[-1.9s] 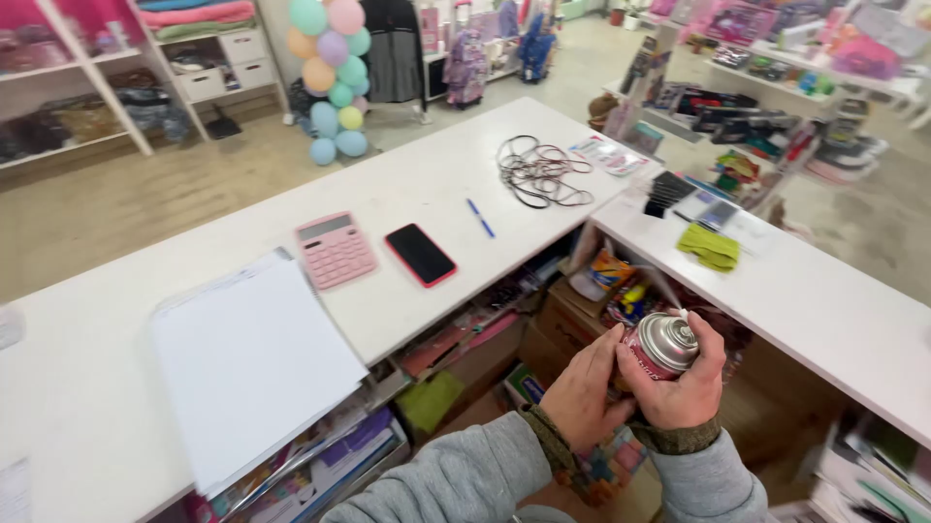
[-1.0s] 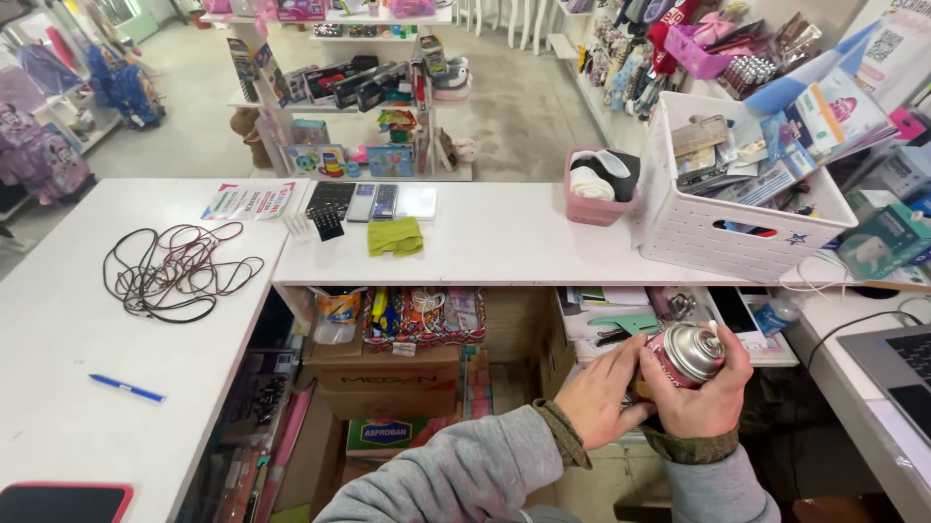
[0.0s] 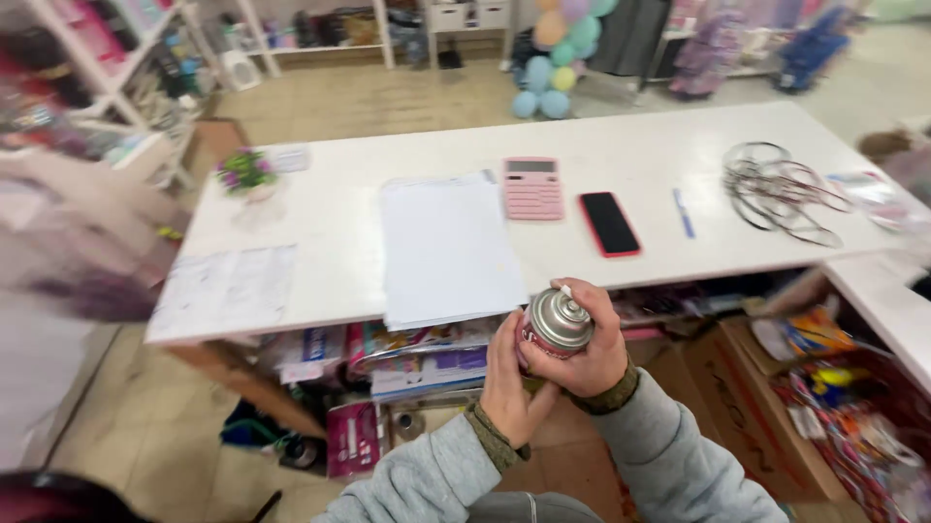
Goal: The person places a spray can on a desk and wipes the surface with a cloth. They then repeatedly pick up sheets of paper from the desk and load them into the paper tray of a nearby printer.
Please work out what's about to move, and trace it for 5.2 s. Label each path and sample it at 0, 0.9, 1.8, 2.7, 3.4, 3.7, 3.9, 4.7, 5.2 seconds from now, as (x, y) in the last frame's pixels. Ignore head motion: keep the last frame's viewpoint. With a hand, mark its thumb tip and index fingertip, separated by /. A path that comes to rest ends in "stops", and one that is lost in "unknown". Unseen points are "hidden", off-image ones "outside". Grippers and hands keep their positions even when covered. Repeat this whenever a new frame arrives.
maroon spray can with silver top: (554, 328) (156, 231) (180, 196) stops
lime green cloth: outside outside outside outside outside outside (868, 341) outside (746, 302)
left hand: (554, 379)/(512, 312) (191, 254)/(145, 233) (221, 224)/(170, 203) (559, 376)/(572, 359) (891, 438)/(907, 437) (892, 365)/(907, 360) (884, 339)/(897, 332) outside (722, 306)/(727, 292)
right hand: (527, 350)/(577, 291) (158, 259)/(194, 218) (211, 271)/(230, 253) (562, 420)/(579, 383) (914, 476)/outside outside (866, 334)/(884, 324) outside (761, 316)/(764, 302)

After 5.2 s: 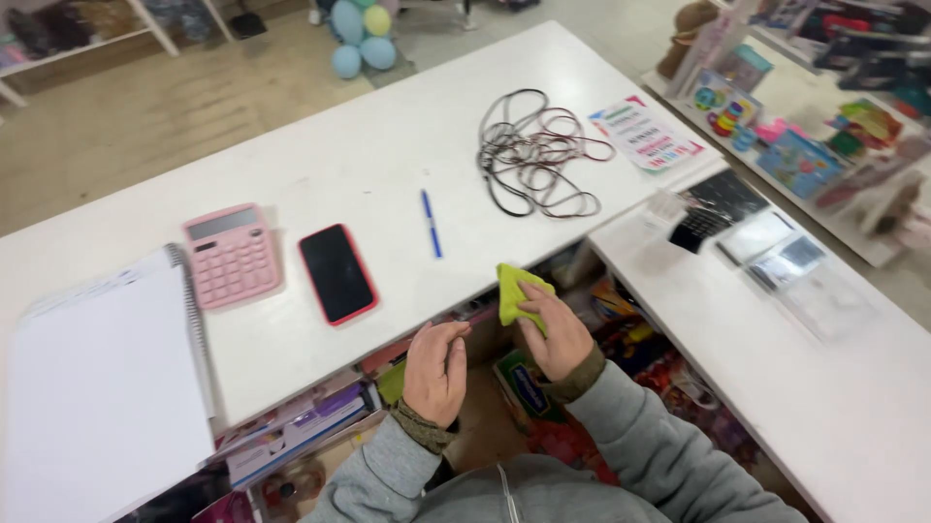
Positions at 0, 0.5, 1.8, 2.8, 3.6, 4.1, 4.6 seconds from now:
lime green cloth: (521, 295) (400, 249) (393, 257) (389, 272) (389, 272) (389, 272) hidden
white paper sheet: (105, 400) (105, 400) (105, 400) (105, 400) (105, 400) (93, 424) outside
left hand: (459, 344)/(461, 324) (358, 338)/(317, 299) (324, 321)/(274, 306) outside outside outside outside
right hand: (523, 321)/(524, 303) (403, 264)/(379, 248) (390, 299)/(370, 271) outside outside (202, 483)/(197, 471) outside

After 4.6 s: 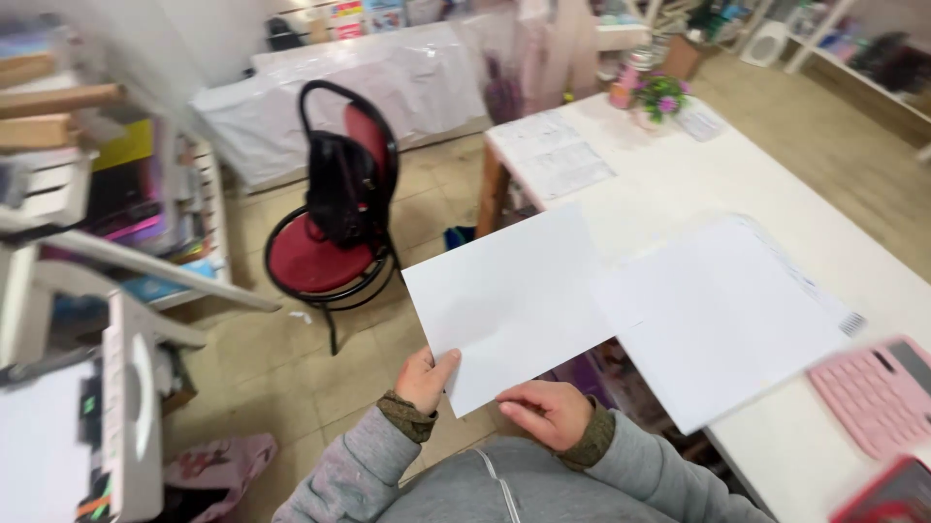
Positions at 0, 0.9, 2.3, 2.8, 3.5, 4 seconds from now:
white paper sheet: (509, 305) (121, 436) (23, 472) (31, 468) (3, 488) (3, 488)
left hand: (456, 352)/(463, 343) outside (111, 482)/(68, 521) (148, 466)/(129, 481) (254, 386)/(257, 367) (519, 413)/(527, 395)
right hand: (507, 411)/(501, 397) (188, 367)/(193, 361) (99, 433)/(79, 422) (119, 423)/(109, 417) (278, 372)/(280, 356) (582, 407)/(595, 379)

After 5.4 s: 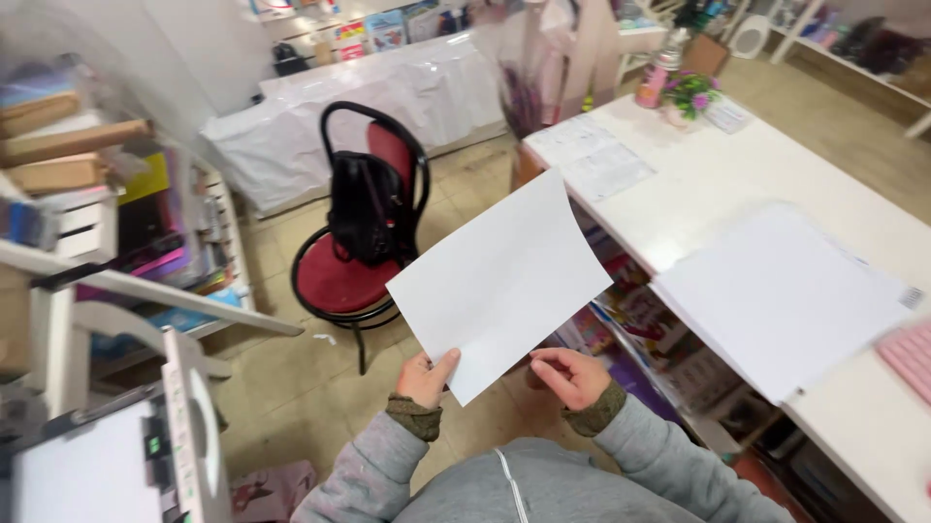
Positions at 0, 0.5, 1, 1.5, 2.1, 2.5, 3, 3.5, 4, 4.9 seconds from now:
white paper sheet: (498, 286) (239, 363) (159, 504) (138, 512) (119, 518) (106, 522) stops
white paper sheet: (781, 298) (781, 298) (781, 298) (781, 298) (781, 298) (781, 298) (781, 298) (781, 298) (890, 303) (632, 294)
left hand: (453, 352)/(457, 349) (216, 461)/(223, 455) outside outside outside (166, 520)/outside (244, 429)/(240, 413) (494, 398)/(500, 379) (718, 417)/(721, 400) (561, 349)/(560, 347)
right hand: (538, 368)/(535, 358) (315, 354)/(311, 342) (210, 422)/(193, 425) (194, 422)/(173, 423) (173, 454)/(158, 449) (180, 455)/(149, 469) (289, 402)/(282, 404) (532, 410)/(525, 398) (788, 402)/(811, 370) (620, 402)/(616, 390)

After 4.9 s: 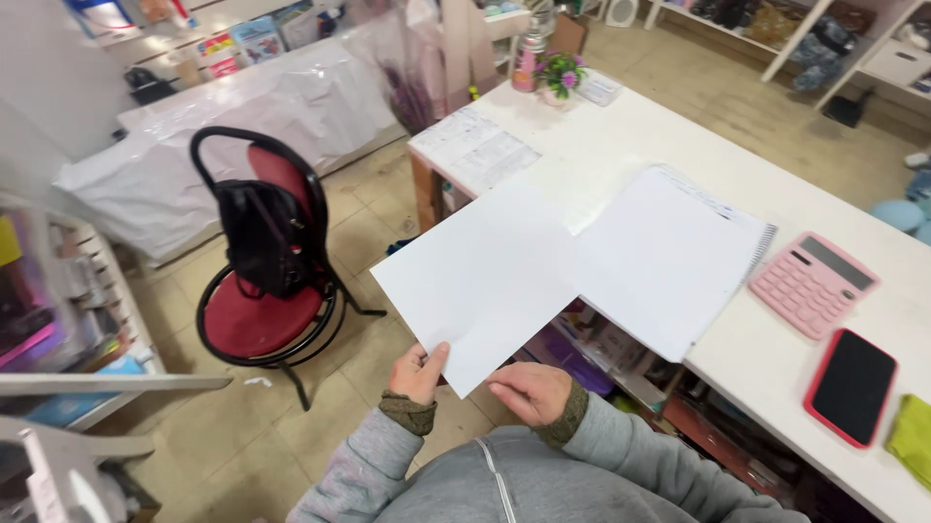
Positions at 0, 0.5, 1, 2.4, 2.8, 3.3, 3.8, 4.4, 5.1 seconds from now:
white paper sheet: (480, 283) (185, 387) outside outside outside outside stops
white paper sheet: (669, 261) (669, 261) (669, 261) (669, 261) (669, 261) (669, 261) (669, 261) (707, 259) (678, 301)
left hand: (443, 347)/(447, 343) (174, 489)/(187, 479) outside outside outside outside/(137, 501) (405, 428)/(411, 405) (614, 390)/(616, 380) (591, 347)/(596, 341)
right hand: (495, 390)/(491, 379) (282, 399)/(270, 385) (126, 519)/(104, 520) outside outside (211, 462)/(206, 449) (445, 418)/(440, 399) (690, 356)/(693, 332) (643, 379)/(643, 368)

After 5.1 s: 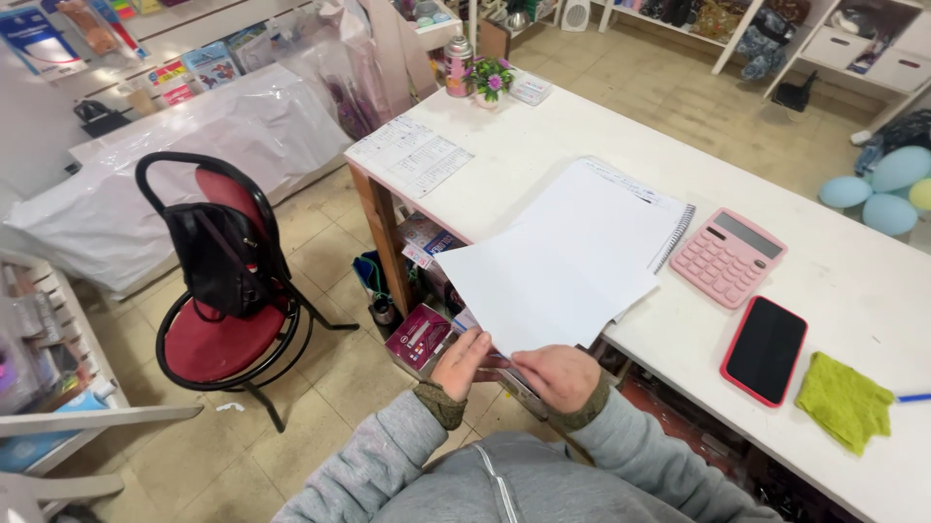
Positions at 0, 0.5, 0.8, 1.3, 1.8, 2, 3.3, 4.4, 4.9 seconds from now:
white paper sheet: (541, 283) (337, 323) (130, 402) outside outside outside outside hidden hidden
white paper sheet: (604, 211) (604, 211) (604, 211) (604, 211) (604, 211) (604, 211) (604, 211) (604, 211) (621, 236)
left hand: (485, 336)/(497, 331) (284, 390)/(295, 382) (113, 497)/(133, 484) outside outside outside outside (437, 366)/(440, 342) (532, 344)/(535, 335)
right hand: (521, 361)/(520, 350) (353, 436)/(350, 427) (227, 449)/(210, 402) outside outside outside outside (484, 366)/(483, 349) (610, 332)/(613, 305)

